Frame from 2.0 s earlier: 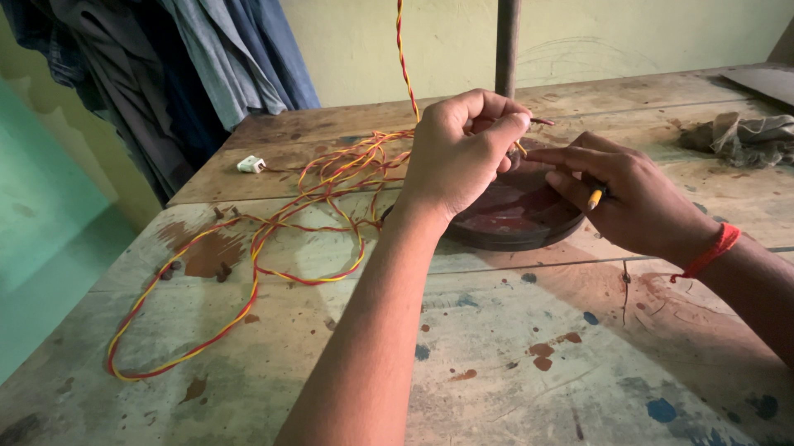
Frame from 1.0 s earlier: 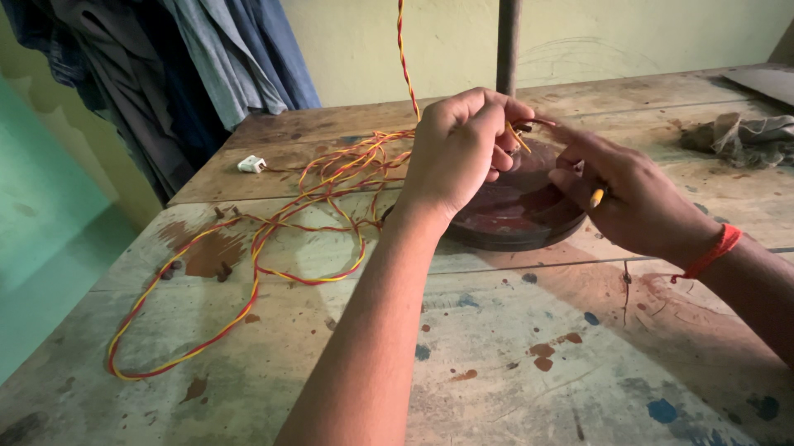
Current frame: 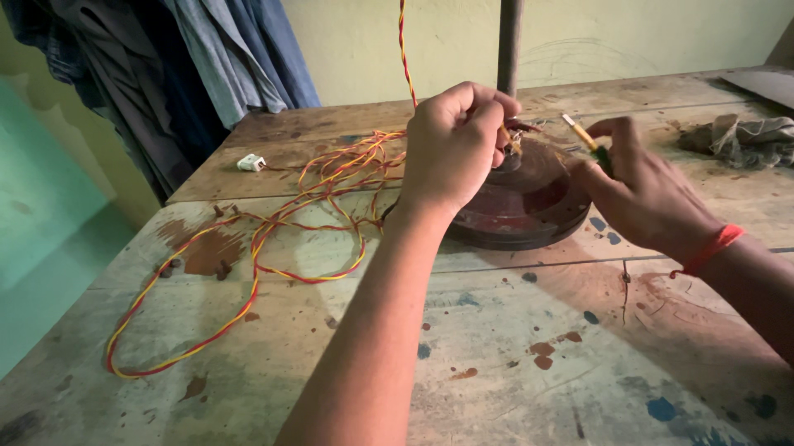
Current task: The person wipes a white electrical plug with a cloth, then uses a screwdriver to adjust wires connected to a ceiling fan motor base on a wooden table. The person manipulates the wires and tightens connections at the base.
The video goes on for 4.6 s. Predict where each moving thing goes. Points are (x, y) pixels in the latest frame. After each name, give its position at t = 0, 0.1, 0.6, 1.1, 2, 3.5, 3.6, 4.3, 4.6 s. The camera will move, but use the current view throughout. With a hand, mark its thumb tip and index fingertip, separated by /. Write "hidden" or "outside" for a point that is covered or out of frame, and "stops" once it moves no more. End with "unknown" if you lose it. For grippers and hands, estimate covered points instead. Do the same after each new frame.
yellow and black screwdriver: (589, 142) (578, 144) (567, 158) (567, 153) (622, 123) (599, 145) (598, 142) (587, 156) (618, 133)
white cylindrical capacitor: hidden hidden hidden hidden hidden (506, 151) (503, 151) (493, 157) (525, 163)
short red and yellow lead wires: (521, 130) (519, 133) (511, 148) (513, 148) (541, 139) (545, 108) stops
left hand: (495, 102)/(516, 109) (491, 100)/(498, 110) (493, 127)/(481, 142) (504, 128)/(495, 140) (476, 168)/(482, 108) (500, 175)/(484, 148) (510, 178)/(493, 148) (508, 161)/(496, 144) (539, 182)/(508, 132)
right hand: (571, 162)/(596, 137) (581, 158)/(585, 147) (561, 177)/(565, 157) (566, 167)/(574, 160) (606, 137)/(606, 137) (550, 161)/(540, 141) (544, 163)/(535, 146) (546, 168)/(543, 138) (573, 148)/(567, 128)

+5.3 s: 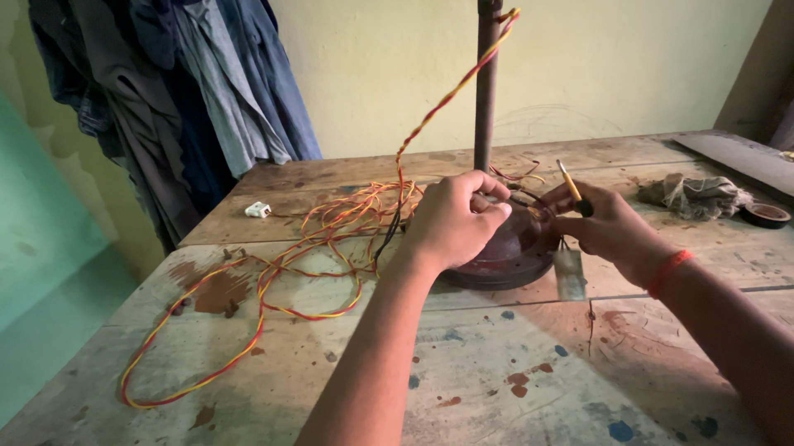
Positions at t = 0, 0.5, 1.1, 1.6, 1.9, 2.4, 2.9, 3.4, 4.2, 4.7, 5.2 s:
brown ceiling fan motor with rod: (494, 251) (500, 249) (512, 250) (496, 247) stops
short red and yellow lead wires: (517, 176) (523, 194) (518, 183) (516, 189) (517, 196) stops
left hand: (505, 209)/(501, 200) (496, 206)/(497, 196) (506, 211)/(508, 192) (481, 180)/(477, 177) (473, 179)/(471, 177) (467, 183)/(477, 172) (490, 205)/(476, 207) (484, 223)/(474, 221) (490, 202)/(485, 210) (491, 185)/(488, 211) (487, 198)/(490, 212)
right hand: (546, 222)/(544, 211) (550, 238)/(546, 232) (544, 210)/(524, 197) (546, 207)/(532, 204) (550, 211)/(529, 197) (549, 209)/(531, 199) (548, 209)/(535, 206) stops

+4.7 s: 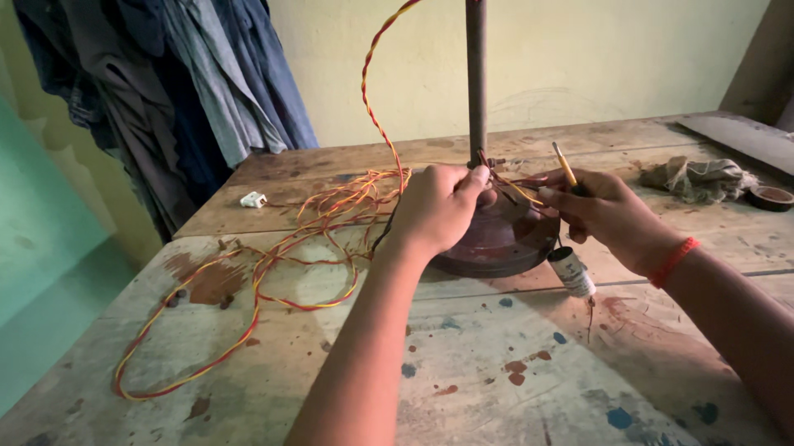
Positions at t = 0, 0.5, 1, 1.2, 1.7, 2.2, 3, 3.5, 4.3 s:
left hand: (489, 169)/(486, 196) (485, 183)/(488, 197) (486, 182)/(490, 193) (475, 172)/(481, 183) (465, 160)/(475, 168) (468, 160)/(476, 164) (469, 161)/(476, 170) (469, 162)/(473, 168) (480, 181)/(481, 195)
right hand: (549, 193)/(537, 193) (549, 194)/(536, 194) (552, 194)/(532, 186) (553, 195)/(531, 185) (547, 199)/(532, 194) (544, 205)/(531, 199) stops

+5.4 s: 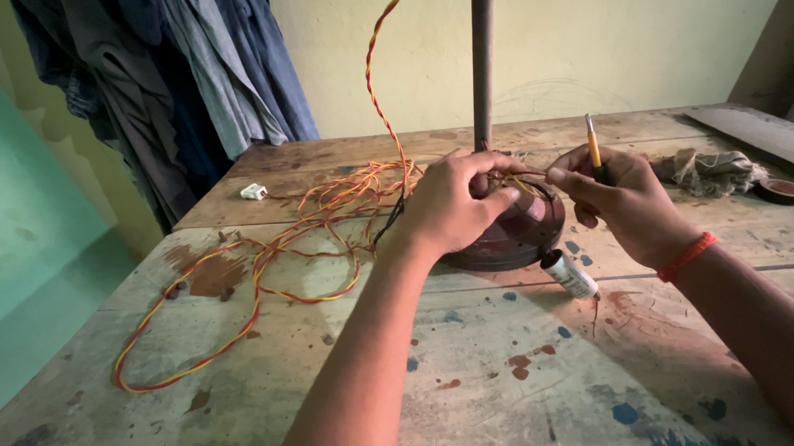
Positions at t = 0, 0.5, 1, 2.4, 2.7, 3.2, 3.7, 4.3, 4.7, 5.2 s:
white cylindrical capacitor: (568, 274) (568, 274) (568, 274) (568, 274) (568, 274) (574, 267) (574, 265) (577, 261) stops
short red and yellow lead wires: (524, 180) (529, 175) (524, 178) (516, 169) (519, 158) (519, 161) (520, 166) (522, 173) stops
left hand: (515, 200)/(516, 172) (521, 185)/(517, 170) (523, 191)/(518, 173) (488, 151)/(501, 138) (485, 180)/(493, 170) (491, 192)/(490, 169) (499, 183)/(486, 158) (506, 193)/(497, 180) (506, 202)/(499, 199) (486, 185)/(483, 178)
right hand: (560, 176)/(557, 183) (567, 169)/(560, 173) (554, 185)/(542, 184) (548, 180)/(548, 176) (561, 165)/(557, 172) (559, 166)/(553, 167) (538, 191)/(544, 168) (544, 186)/(548, 172) stops

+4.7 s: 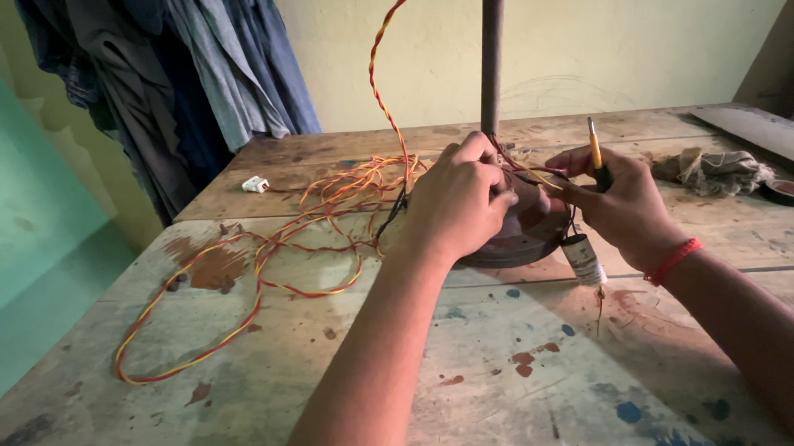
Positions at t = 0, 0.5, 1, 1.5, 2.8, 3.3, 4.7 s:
yellow and black screwdriver: (595, 155) (594, 157) (587, 162) (573, 171) stops
white cylindrical capacitor: (583, 259) (582, 256) (581, 258) (574, 261) (557, 269) stops
left hand: (512, 199)/(504, 196) (491, 182)/(488, 175) (474, 146)/(474, 155) (483, 150)/(480, 156) (478, 149)/(479, 157) (479, 147)/(478, 149) (485, 154)/(483, 145)
right hand: (552, 183)/(559, 172) (550, 183)/(555, 167) (544, 192)/(548, 173) (549, 189)/(550, 192) (541, 202)/(535, 202) stops

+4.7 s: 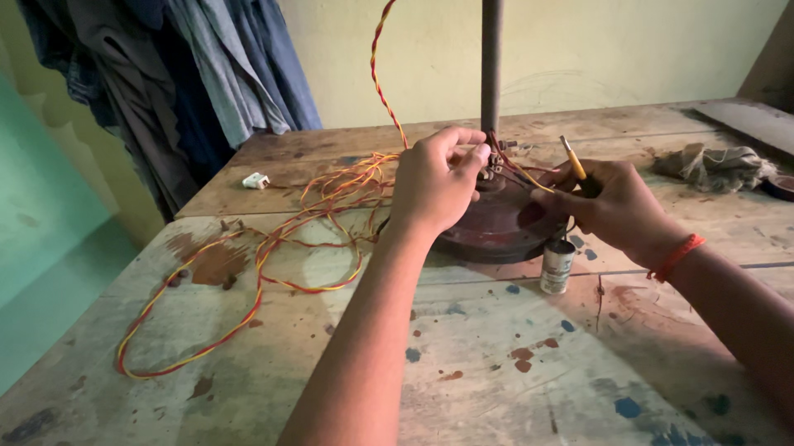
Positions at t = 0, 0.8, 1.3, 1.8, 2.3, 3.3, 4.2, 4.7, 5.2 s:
left hand: (486, 150)/(483, 140) (474, 142)/(483, 146) (475, 143)/(485, 146) (481, 154)/(490, 150) (500, 183)/(492, 151) (496, 170)/(493, 162) stops

